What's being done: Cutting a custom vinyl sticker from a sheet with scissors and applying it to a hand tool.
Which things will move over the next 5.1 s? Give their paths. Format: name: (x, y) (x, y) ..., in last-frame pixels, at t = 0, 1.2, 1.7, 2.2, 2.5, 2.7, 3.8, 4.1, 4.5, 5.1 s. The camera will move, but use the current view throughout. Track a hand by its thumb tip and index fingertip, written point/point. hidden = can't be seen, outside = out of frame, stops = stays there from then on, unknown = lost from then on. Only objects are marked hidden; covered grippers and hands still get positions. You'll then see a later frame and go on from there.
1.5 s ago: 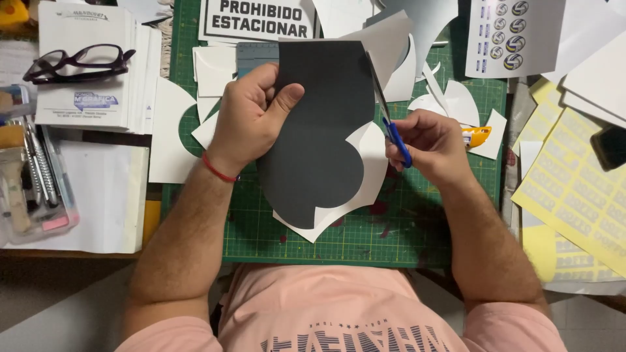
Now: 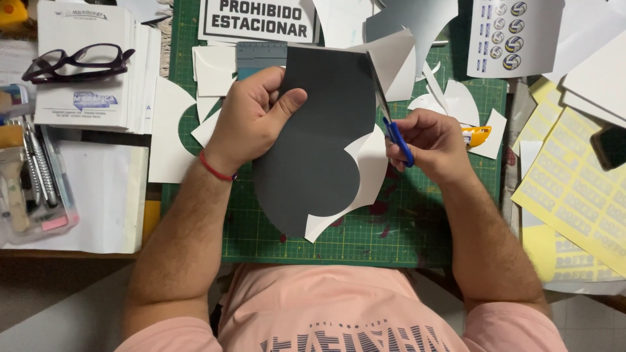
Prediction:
dark gray vinyl cutout: (315, 142) (323, 147) (305, 106) (411, 119) (474, 77) (469, 78) (477, 77) (477, 74) (477, 75) (477, 79)
blue-handled scissors: (388, 119) (389, 115) (434, 93) (496, 76) (579, 58) (571, 57) (585, 60) stops
small curved white paper scrap: (365, 147) (365, 147) (365, 147) (364, 148) (363, 149) (325, 105) (293, 66) stops
left hand: (303, 92)/(264, 108) (307, 99)/(298, 114) (276, 67)/(270, 84) (335, 216)/(360, 151) (349, 165)/(348, 165) (328, 113)/(333, 113) (349, 140)/(361, 112) (363, 176)/(373, 142) (370, 228)/(363, 146) (365, 264)/(382, 201)
right hand: (398, 149)/(393, 131) (387, 146)/(391, 126) (421, 130)/(419, 93) (452, 104)/(481, 80) (526, 78)/(551, 63) (521, 79)/(547, 59) (540, 77)/(562, 59) (536, 77)/(561, 55) stops

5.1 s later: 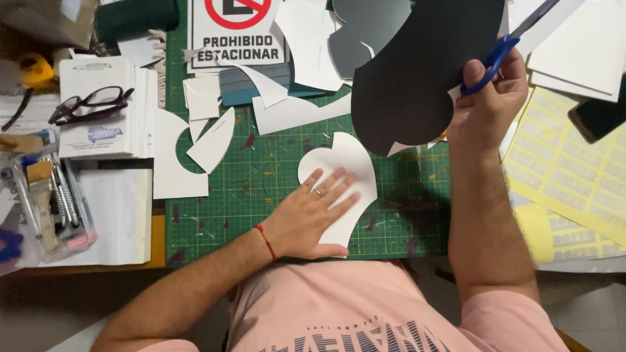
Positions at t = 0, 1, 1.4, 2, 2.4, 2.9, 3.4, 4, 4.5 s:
dark gray vinyl cutout: (424, 72) (372, 80) (331, 114) (273, 100) (197, 109) (192, 111) stops
blue-handled scissors: (511, 41) (459, 63) (421, 65) (380, 91) (328, 136) (321, 138) stops
left hand: (350, 255)/(359, 194) (345, 138)/(333, 124) (289, 128)/(288, 115) (317, 140)/(320, 160) (275, 120)/(298, 119) (259, 112)/(281, 103) (260, 115)/(278, 102) (261, 118)/(275, 100) (264, 119)/(274, 100)
right hand: (470, 65)/(493, 41) (425, 85)/(442, 74) (392, 101)/(417, 68) (352, 127)/(370, 97) (330, 165)/(322, 132) (328, 170)/(318, 137) stops

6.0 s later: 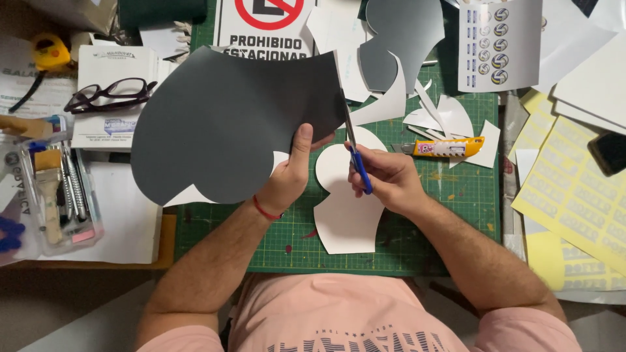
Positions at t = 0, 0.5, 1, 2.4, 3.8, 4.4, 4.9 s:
dark gray vinyl cutout: (235, 122) (235, 123) (242, 123) (256, 127) (262, 118) (300, 105) (301, 107)
blue-handled scissors: (354, 147) (354, 146) (355, 143) (362, 139) (387, 118) (464, 93) (467, 104)
left hand: (309, 129)/(315, 106) (310, 129)/(319, 112) (322, 132)/(327, 112) (332, 149)/(338, 125) (332, 156)/(329, 133) (327, 133)/(324, 125) (327, 129)/(329, 129)
right hand: (353, 179)/(347, 148) (352, 179)/(347, 147) (352, 176)/(350, 144) (357, 171)/(357, 140) (375, 149)/(381, 119) (478, 105)/(473, 108) (400, 176)/(392, 158)

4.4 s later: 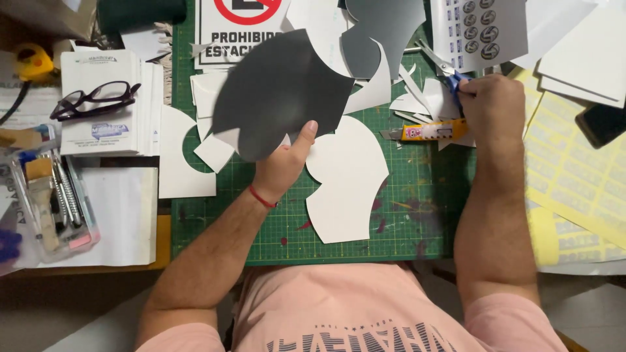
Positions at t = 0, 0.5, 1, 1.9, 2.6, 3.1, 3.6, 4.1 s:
dark gray vinyl cutout: (282, 95) (283, 98) (313, 108) (450, 187) (444, 166) (444, 166) (444, 166) (432, 197)
white rounded cutout shape: (346, 180) (346, 180) (346, 180) (352, 201) (331, 193) stops
left hand: (313, 122)/(310, 115) (311, 118)/(316, 120) (329, 130)/(332, 117) (332, 253)/(349, 214) (324, 239)/(302, 205) (321, 239)/(301, 203) (329, 236)/(315, 189) (317, 241)/(281, 190)
right hand: (465, 86)/(461, 90) (390, 161)/(381, 144) (374, 307)/(335, 290) (481, 174)/(482, 154) (318, 220)/(298, 181) (339, 187)/(345, 130) (343, 200)/(355, 156) (447, 156)/(451, 123)

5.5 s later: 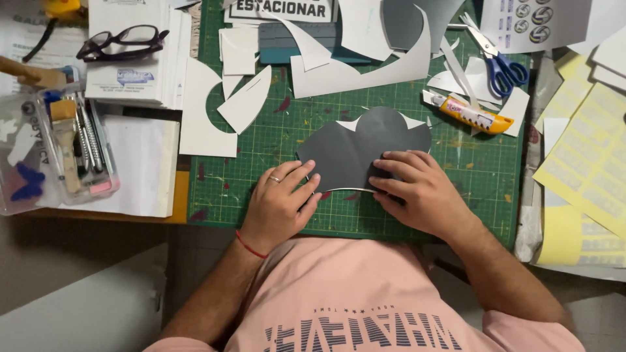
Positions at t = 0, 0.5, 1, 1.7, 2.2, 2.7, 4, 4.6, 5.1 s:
right hand: (374, 191)/(370, 181) (377, 193)/(372, 190) (378, 193)/(374, 190) (374, 191)/(374, 190) (375, 190)/(376, 190) (377, 191)/(375, 190) (387, 190)/(415, 140) (398, 184)/(419, 142) (403, 175)/(419, 144)

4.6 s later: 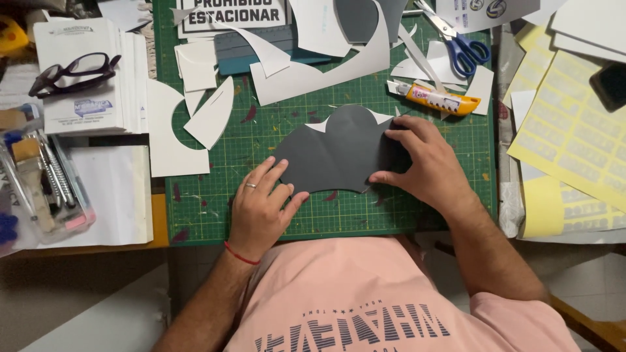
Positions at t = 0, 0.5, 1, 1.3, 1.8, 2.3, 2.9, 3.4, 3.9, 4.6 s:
dark gray vinyl cutout: (336, 151) (338, 150) (336, 150) (335, 149) (335, 149) (335, 149) (334, 153) (335, 153) (341, 150) (357, 150)
left hand: (307, 192)/(291, 189) (307, 191)/(290, 188) (305, 194)/(281, 183) (305, 193)/(281, 184) (304, 194)/(280, 186) (306, 194)/(281, 173) (310, 197)/(282, 174) (300, 189)/(282, 176) (333, 158)/(319, 161) (361, 157)/(361, 140)
right hand: (375, 178)/(389, 134) (378, 168)/(389, 135) (377, 168)/(388, 136) (377, 168)/(387, 136) (377, 169)/(387, 133) (377, 169)/(386, 134) (377, 169)/(380, 127) (376, 171)/(372, 131) (373, 175)/(372, 130) (389, 144)/(401, 115)

